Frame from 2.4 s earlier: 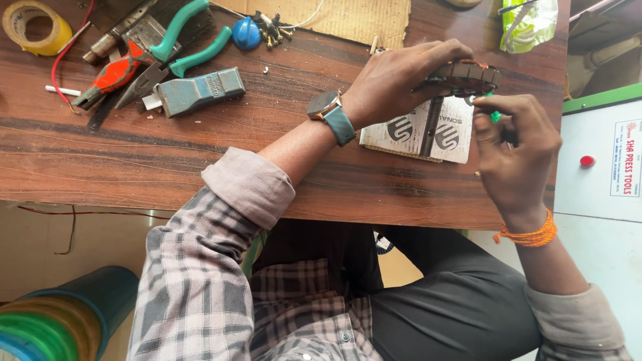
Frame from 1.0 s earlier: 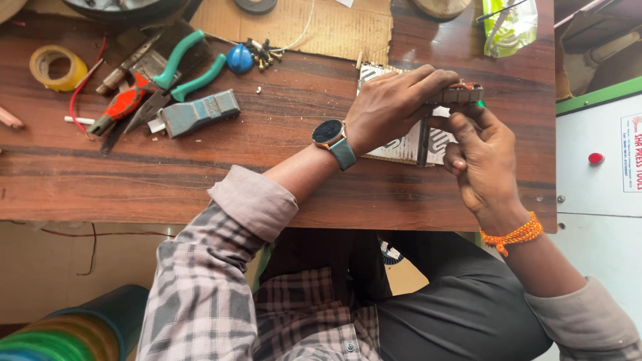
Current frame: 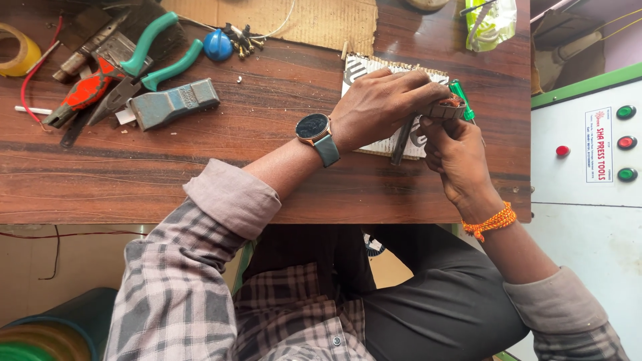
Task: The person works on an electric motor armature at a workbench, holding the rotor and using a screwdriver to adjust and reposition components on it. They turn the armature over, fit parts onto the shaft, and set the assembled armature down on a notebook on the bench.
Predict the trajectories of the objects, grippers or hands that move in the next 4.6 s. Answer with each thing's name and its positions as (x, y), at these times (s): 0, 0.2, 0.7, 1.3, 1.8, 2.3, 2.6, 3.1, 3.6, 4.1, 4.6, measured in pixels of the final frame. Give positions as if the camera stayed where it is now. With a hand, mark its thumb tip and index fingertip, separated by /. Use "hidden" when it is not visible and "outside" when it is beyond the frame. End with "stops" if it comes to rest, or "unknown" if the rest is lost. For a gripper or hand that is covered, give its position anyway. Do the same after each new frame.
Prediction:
green-handled screwdriver: (468, 113) (468, 113) (468, 113) (519, 104) (507, 151) (494, 156) (497, 157) (494, 153) (464, 164) (483, 156) (473, 156)
left hand: (419, 106)/(447, 87) (421, 107)/(450, 87) (411, 109)/(456, 92) (415, 127)/(451, 97) (421, 115)/(457, 96) (424, 116)/(457, 95) (422, 116)/(458, 95) (420, 117)/(456, 94) (421, 119)/(455, 94) (417, 121)/(454, 95) (423, 122)/(454, 94)
right hand: (427, 118)/(425, 129) (427, 119)/(425, 127) (440, 142)/(434, 142) (500, 111)/(503, 105) (476, 147)/(520, 138) (468, 143)/(508, 142) (471, 144)/(510, 140) (462, 139)/(499, 138) (440, 147)/(469, 145) (454, 144)/(469, 136) (442, 138)/(455, 127)

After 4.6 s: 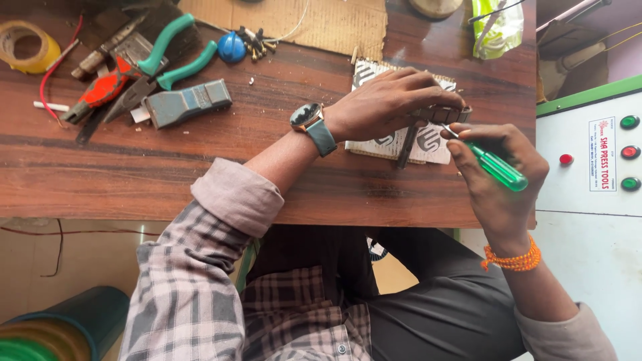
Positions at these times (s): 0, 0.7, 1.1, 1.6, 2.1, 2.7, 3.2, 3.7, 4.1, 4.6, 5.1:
green-handled screwdriver: (483, 157) (532, 130) (522, 111) (516, 114) (496, 115) (492, 140) (481, 134) stops
left hand: (430, 126)/(461, 99) (424, 126)/(460, 100) (427, 121)/(457, 95) (428, 125)/(459, 97) (427, 123)/(453, 101) (420, 138)/(451, 102) (423, 138)/(448, 113) (420, 154)/(441, 108) (424, 140)/(438, 109) (418, 141)/(434, 104) (428, 141)/(431, 106)
right hand: (451, 141)/(463, 130) (493, 125)/(513, 116) (478, 108)/(496, 97) (472, 111)/(482, 105) (452, 104)/(468, 99) (474, 148)/(479, 158) (498, 147)/(499, 146) (456, 155)/(447, 145) (434, 155)/(430, 143) (445, 154)/(441, 149) (496, 151)/(501, 149)

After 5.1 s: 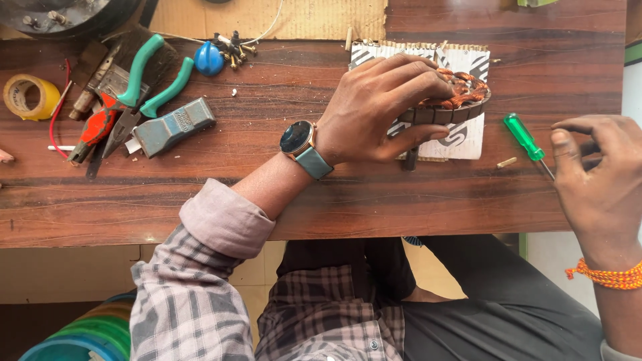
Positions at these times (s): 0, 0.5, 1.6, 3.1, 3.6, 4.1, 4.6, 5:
copper-wound motor armature with shaft: (433, 106) (433, 104) (432, 94) (432, 94) (437, 97) (442, 94) (453, 98) (458, 100)
green-handled screwdriver: (533, 149) (537, 139) (518, 131) (495, 156) stops
left hand: (445, 137)/(447, 92) (443, 136)/(448, 91) (389, 38)/outside (403, 157)/(402, 148) (399, 89)/(432, 78) (405, 123)/(416, 64) (407, 128)/(457, 129) (421, 131)/(475, 139)
right hand: (555, 134)/(564, 130) (528, 145)/(538, 117) (516, 130)/(527, 129) (534, 150)/(529, 153) (506, 159)/(504, 157) (468, 158)/(472, 135) (452, 157)/(445, 144) (450, 163)/(444, 149)

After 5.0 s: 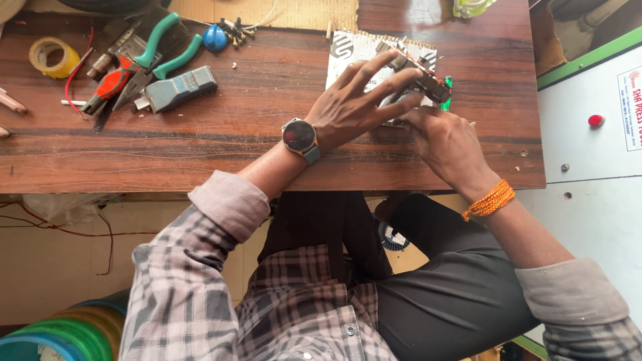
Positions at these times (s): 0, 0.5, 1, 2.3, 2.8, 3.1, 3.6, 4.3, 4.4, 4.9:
copper-wound motor armature with shaft: (413, 74) (399, 66) stops
left hand: (387, 103)/(427, 98) (398, 100)/(421, 73) (393, 97)/(419, 66) (400, 97)/(417, 59) (406, 102)/(420, 59) (404, 94)/(415, 45) (401, 83)/(405, 51) (395, 82)/(402, 51) (395, 84)/(401, 53) (386, 81)/(397, 51)
right hand: (411, 127)/(406, 116) (456, 106)/(446, 101) (438, 98)/(419, 95) (456, 54)/(449, 67) (429, 30)/(445, 39) (419, 36)/(425, 39) (437, 70)/(438, 68) (417, 94)/(413, 96) (399, 118)/(399, 120) (477, 80)/(479, 94)

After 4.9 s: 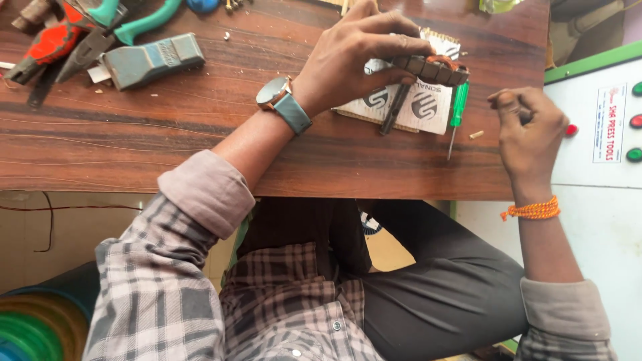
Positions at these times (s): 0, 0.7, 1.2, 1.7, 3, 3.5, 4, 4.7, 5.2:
green-handled screwdriver: (456, 118) (486, 108) (505, 138) (504, 114) (462, 128) (476, 132) (458, 118) (471, 127) (471, 127)
left hand: (407, 79)/(427, 47) (431, 92)/(448, 53) (432, 88)/(452, 54) (436, 90)/(458, 52) (437, 92)/(459, 52) (432, 88)/(456, 55) (410, 100)/(444, 35) (390, 63)/outside (362, 109)/(386, 95)
right hand: (500, 90)/(494, 102) (473, 114)/(476, 98) (461, 140)/(512, 130) (471, 115)/(521, 113) (443, 105)/(460, 100) (451, 118)/(469, 111) (449, 117)/(473, 111) (434, 356)/(401, 302) (475, 357)/(394, 328)

